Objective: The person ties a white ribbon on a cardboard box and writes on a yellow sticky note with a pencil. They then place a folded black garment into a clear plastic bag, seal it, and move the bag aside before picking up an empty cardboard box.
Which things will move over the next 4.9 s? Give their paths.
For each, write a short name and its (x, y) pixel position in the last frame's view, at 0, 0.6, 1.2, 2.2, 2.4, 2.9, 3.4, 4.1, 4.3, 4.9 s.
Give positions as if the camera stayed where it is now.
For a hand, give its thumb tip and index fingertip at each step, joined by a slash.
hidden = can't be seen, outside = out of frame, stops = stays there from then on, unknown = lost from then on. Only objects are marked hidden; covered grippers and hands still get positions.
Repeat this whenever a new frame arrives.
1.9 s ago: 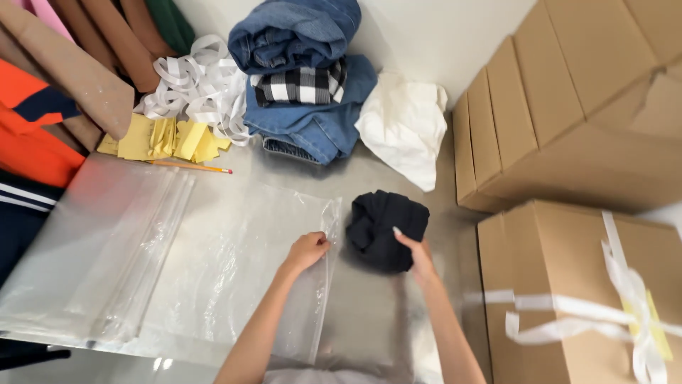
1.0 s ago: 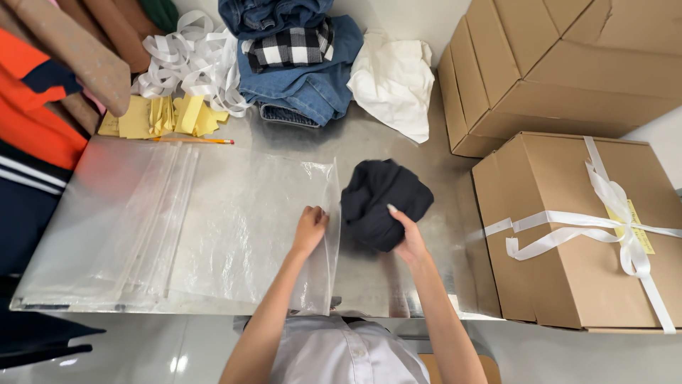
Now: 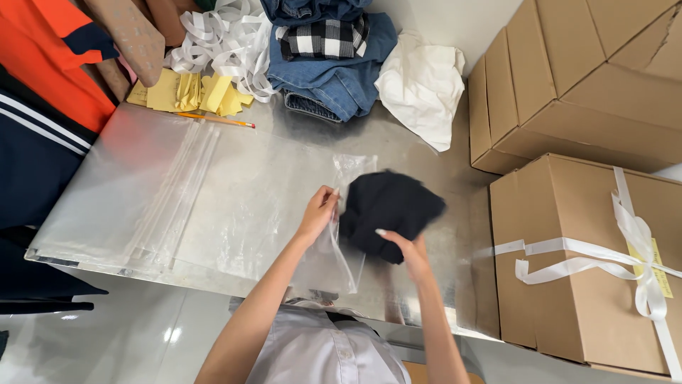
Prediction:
folded black garment: (389, 213) (351, 219) (321, 210) (308, 212) (314, 208) (343, 203) (323, 190) (294, 182) (279, 177) (275, 170)
clear plastic bag: (272, 213) (285, 211) (285, 213) (280, 202) (291, 210) (322, 201) (331, 202) (328, 209) stops
left hand: (336, 191)/(339, 200) (361, 200)/(359, 199) (271, 201)/(270, 192) (356, 225)/(363, 207) (367, 222)/(371, 203) (391, 229)/(389, 213) (357, 203)/(352, 186) (338, 188)/(331, 177) (312, 176)/(309, 167) (308, 186)/(316, 183)
right hand: (373, 229)/(398, 212) (353, 217)/(364, 219) (337, 213)/(351, 215) (361, 218)/(360, 224) (378, 216)/(378, 216) (393, 229)/(399, 231) (411, 227)/(406, 227) (416, 226)/(413, 229) (421, 228)/(416, 231) (398, 189)/(401, 197)

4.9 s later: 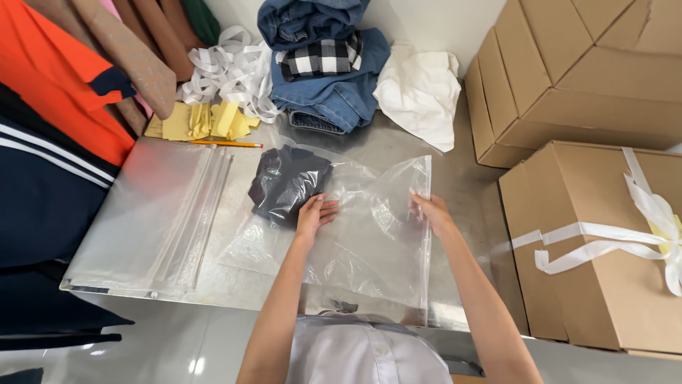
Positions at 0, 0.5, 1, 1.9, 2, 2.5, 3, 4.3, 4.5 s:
folded black garment: (289, 185) (344, 191) (363, 170) (359, 184) (359, 184) (361, 187) (364, 183) (362, 173) (362, 151)
clear plastic bag: (339, 219) (381, 235) (371, 231) (343, 235) (342, 232) (344, 233) (343, 231) (348, 195) (353, 149)
left hand: (321, 197)/(328, 194) (370, 217)/(375, 224) (356, 214)/(355, 210) (276, 290)/(278, 293) (271, 286)/(274, 292) (271, 304)/(276, 309) (275, 273)/(278, 271) (284, 147)/(284, 151) (288, 100)/(291, 104)
right hand: (408, 191)/(413, 200) (479, 239)/(476, 240) (440, 286)/(441, 289) (383, 323)/(379, 320) (404, 315)/(402, 319) (415, 325)/(416, 330) (419, 297)/(423, 294) (433, 176)/(433, 178) (443, 129)/(440, 132)

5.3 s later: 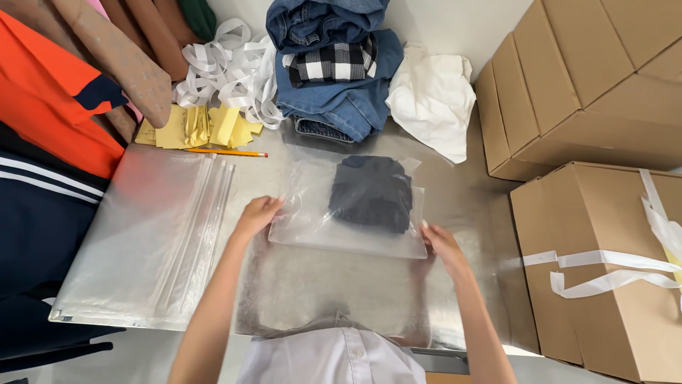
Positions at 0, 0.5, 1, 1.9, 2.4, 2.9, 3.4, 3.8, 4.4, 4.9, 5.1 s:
folded black garment: (371, 193) (369, 195) (369, 193) (368, 194) (369, 192) (368, 194) (367, 196) (371, 205) (370, 213) (372, 207) (372, 207)
left hand: (284, 200)/(277, 214) (285, 198)/(285, 211) (284, 199)/(287, 210) (283, 198)/(284, 209) (281, 199)/(283, 209) (281, 197)/(283, 207) (283, 196)/(283, 208) (287, 203)/(285, 212) (287, 208)/(284, 215) (365, 184)/(361, 172) (364, 187)/(361, 177)
right hand: (422, 224)/(418, 227) (414, 227)/(410, 232) (404, 223)/(406, 226) (409, 230)/(409, 235) (422, 221)/(419, 223) (412, 228)/(410, 237) (411, 218)/(408, 228) (416, 233)/(415, 240) (421, 229)/(417, 236) (371, 184)/(388, 173) (371, 187)/(387, 176)

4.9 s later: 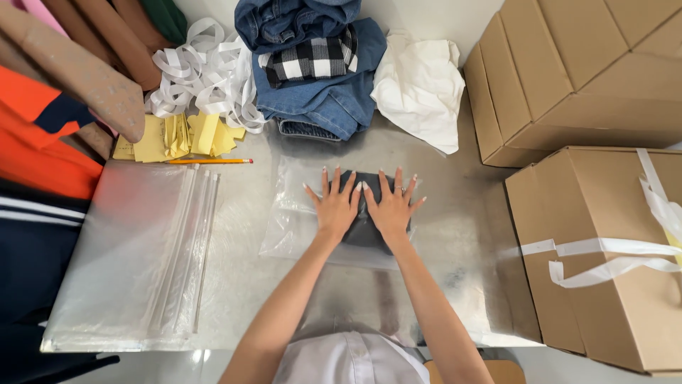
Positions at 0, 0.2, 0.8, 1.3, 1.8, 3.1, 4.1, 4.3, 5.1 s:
folded black garment: (368, 209) (368, 209) (368, 209) (368, 209) (368, 209) (358, 213) (256, 224) (204, 234) (182, 255)
clear plastic bag: (341, 213) (341, 213) (341, 213) (341, 213) (341, 213) (340, 218) (236, 235) (186, 243) (160, 273)
left hand: (359, 187)/(354, 174) (358, 190)/(355, 179) (351, 191)/(345, 177) (306, 195)/(301, 179) (339, 195)/(332, 177) (273, 202)/(270, 210) (157, 224)/(158, 224) (102, 242)/(106, 242) (216, 143)/(229, 149)
right hand: (365, 186)/(381, 173) (365, 190)/(381, 176) (364, 191)/(380, 177) (369, 192)/(383, 175) (359, 202)/(366, 183) (408, 213)/(411, 217) (313, 203)/(316, 208) (265, 206)/(273, 208) (497, 239)/(497, 235)

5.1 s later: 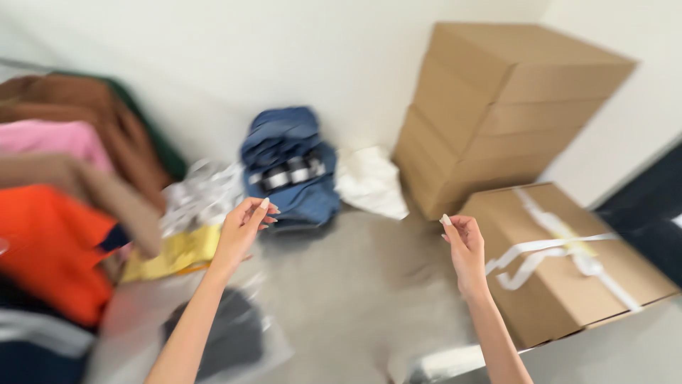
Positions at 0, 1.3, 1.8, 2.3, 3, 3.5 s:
plain flat cardboard box: (522, 62) (562, 50) (565, 47) (433, 89) (348, 275) (377, 272)
left hand: (267, 204)/(273, 208) (499, 43)/(467, 76) (512, 46)/(479, 73) (317, 188)/(327, 177) (264, 363)/(270, 348) (296, 330)/(296, 322)
right hand: (446, 221)/(446, 221) (604, 125)/(600, 125) (632, 143)/(627, 144) (532, 166)/(508, 159) (441, 314)/(437, 314) (447, 297)/(442, 298)

